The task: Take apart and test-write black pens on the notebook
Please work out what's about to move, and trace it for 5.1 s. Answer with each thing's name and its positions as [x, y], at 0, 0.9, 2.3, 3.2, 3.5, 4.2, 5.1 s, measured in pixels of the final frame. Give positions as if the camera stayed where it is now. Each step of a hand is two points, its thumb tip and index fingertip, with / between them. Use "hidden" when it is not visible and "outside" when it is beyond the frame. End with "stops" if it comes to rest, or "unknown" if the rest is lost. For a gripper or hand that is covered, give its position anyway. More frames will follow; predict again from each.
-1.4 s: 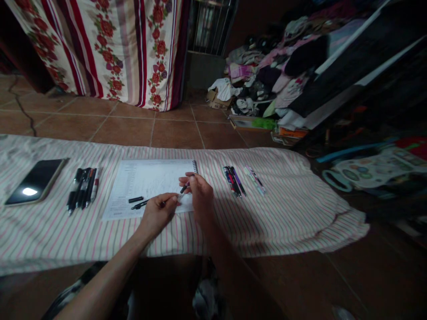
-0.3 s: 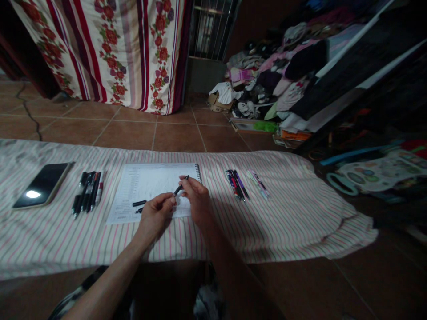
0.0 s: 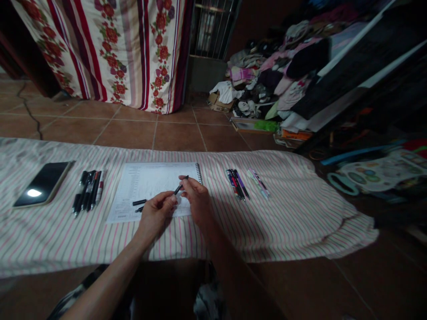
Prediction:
left hand: [179, 197]/[177, 195] [176, 196]/[178, 202] [175, 195]/[179, 208] [178, 199]/[179, 206] [180, 201]/[184, 212] [180, 200]/[183, 209] [181, 203]/[182, 201]
right hand: [185, 181]/[180, 177] [185, 180]/[180, 177] [185, 181]/[179, 182] [186, 181]/[180, 182] [187, 181]/[181, 185] [184, 182]/[177, 186] [182, 195]/[172, 194]

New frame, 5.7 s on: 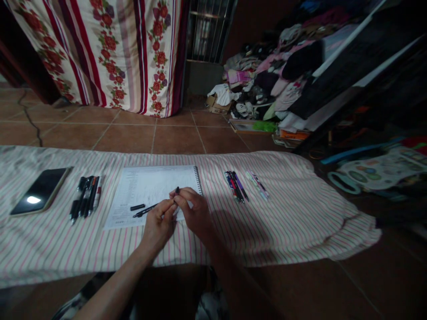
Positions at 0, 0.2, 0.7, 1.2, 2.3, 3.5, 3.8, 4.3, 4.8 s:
black pen front section with ink refill: [176, 193] [180, 191] [185, 189] [178, 188] stops
left hand: [177, 207]/[181, 205] [177, 206]/[178, 204] [156, 203]/[155, 213] [102, 248]/[124, 241] [149, 199]/[144, 205] [154, 197]/[147, 205] [151, 197]/[143, 206] stops
right hand: [179, 196]/[169, 197] [181, 193]/[172, 195] [186, 186]/[180, 186] [178, 184]/[174, 185] [182, 183]/[176, 184] [180, 183]/[174, 184] stops

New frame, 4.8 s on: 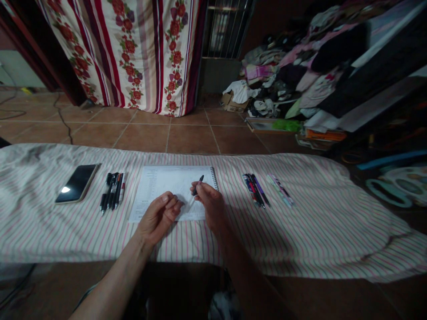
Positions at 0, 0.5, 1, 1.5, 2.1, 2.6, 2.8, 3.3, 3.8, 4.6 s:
black pen front section with ink refill: [197, 188] [197, 188] [191, 191] [179, 194] [163, 187] [164, 188] [165, 189] [162, 188] stops
left hand: [172, 197]/[165, 204] [165, 190]/[165, 200] [173, 192]/[173, 195] [181, 199]/[180, 197] [166, 188]/[163, 188] [169, 191]/[169, 190] stops
right hand: [198, 185]/[192, 184] [198, 184]/[192, 184] [191, 188]/[187, 186] [180, 197]/[185, 200] [176, 204]/[179, 201] [179, 201]/[176, 203] [180, 200]/[177, 209] [179, 202]/[178, 201] [176, 200]/[175, 200] [180, 199]/[179, 199]

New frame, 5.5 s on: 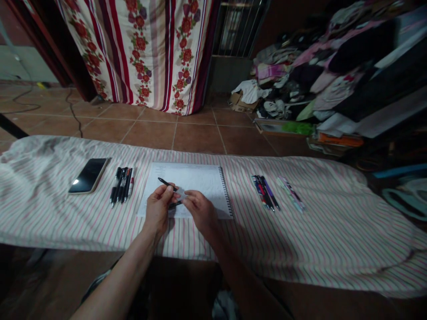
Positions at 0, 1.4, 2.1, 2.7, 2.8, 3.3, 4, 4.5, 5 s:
black pen front section with ink refill: [169, 185] [172, 186] [178, 188] [183, 192] [185, 193] [192, 190] [192, 190] [196, 192] [198, 195]
left hand: [176, 187]/[175, 187] [179, 188]/[178, 188] [182, 191]/[184, 189] [189, 197]/[190, 196] [189, 197]/[191, 198] [191, 197]/[195, 202] [192, 197]/[196, 203] stops
right hand: [186, 198]/[183, 196] [190, 198]/[185, 204] [191, 196]/[185, 202] [192, 202]/[185, 199] [195, 203]/[187, 198] [192, 194]/[190, 185] [194, 193]/[188, 186] [194, 193]/[189, 183] [195, 190]/[188, 188]

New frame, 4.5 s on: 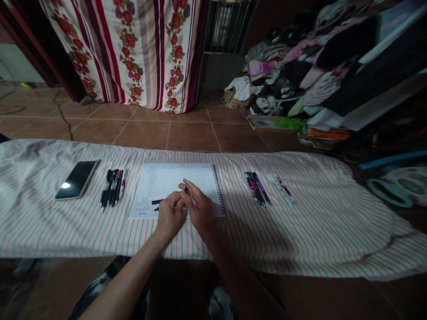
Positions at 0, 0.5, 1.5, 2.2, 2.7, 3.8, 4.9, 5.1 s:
black pen front section with ink refill: [187, 191] [190, 194] [187, 194] [163, 184] [152, 192] [143, 196] stops
black pen barrel: [156, 209] [156, 209] [156, 209] [156, 209] [156, 209] [156, 209] [166, 204] [165, 204]
left hand: [184, 198]/[190, 204] [186, 199]/[190, 205] [184, 199]/[189, 204] [167, 185]/[170, 182] [156, 196]/[159, 190] [147, 201]/[152, 197] [144, 200]/[150, 194] [145, 200]/[149, 194]
right hand: [186, 193]/[181, 182] [187, 189]/[180, 187] [184, 193]/[177, 186] [186, 188]/[180, 184] [167, 202]/[165, 199] [180, 188]/[176, 187] [170, 206]/[167, 201] [170, 206]/[167, 201]

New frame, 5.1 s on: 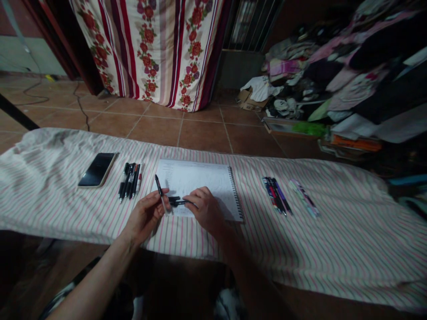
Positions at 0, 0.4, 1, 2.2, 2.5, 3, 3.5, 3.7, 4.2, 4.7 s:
black pen front section with ink refill: [160, 191] [166, 191] [168, 193] [163, 186] [165, 186] [167, 188] [168, 187] [157, 184] [151, 191] [157, 194]
black pen barrel: [181, 203] [183, 201] [185, 201] [202, 184] [202, 185] [200, 185] [200, 186] [203, 187] [198, 193] [198, 187]
left hand: [163, 197]/[167, 191] [170, 199]/[171, 193] [172, 200]/[173, 193] [166, 189]/[167, 185] [169, 190]/[169, 185] [172, 191]/[173, 186] [172, 191]/[173, 185] [162, 187]/[163, 182] [154, 194]/[158, 193] [161, 199]/[164, 201]
right hand: [185, 204]/[182, 200] [187, 203]/[183, 200] [187, 202]/[184, 200] [203, 184]/[201, 183] [203, 185]/[206, 180] [201, 186]/[207, 181] [202, 186]/[206, 184] [204, 185]/[208, 182] [200, 190]/[203, 179] [174, 202]/[171, 199]

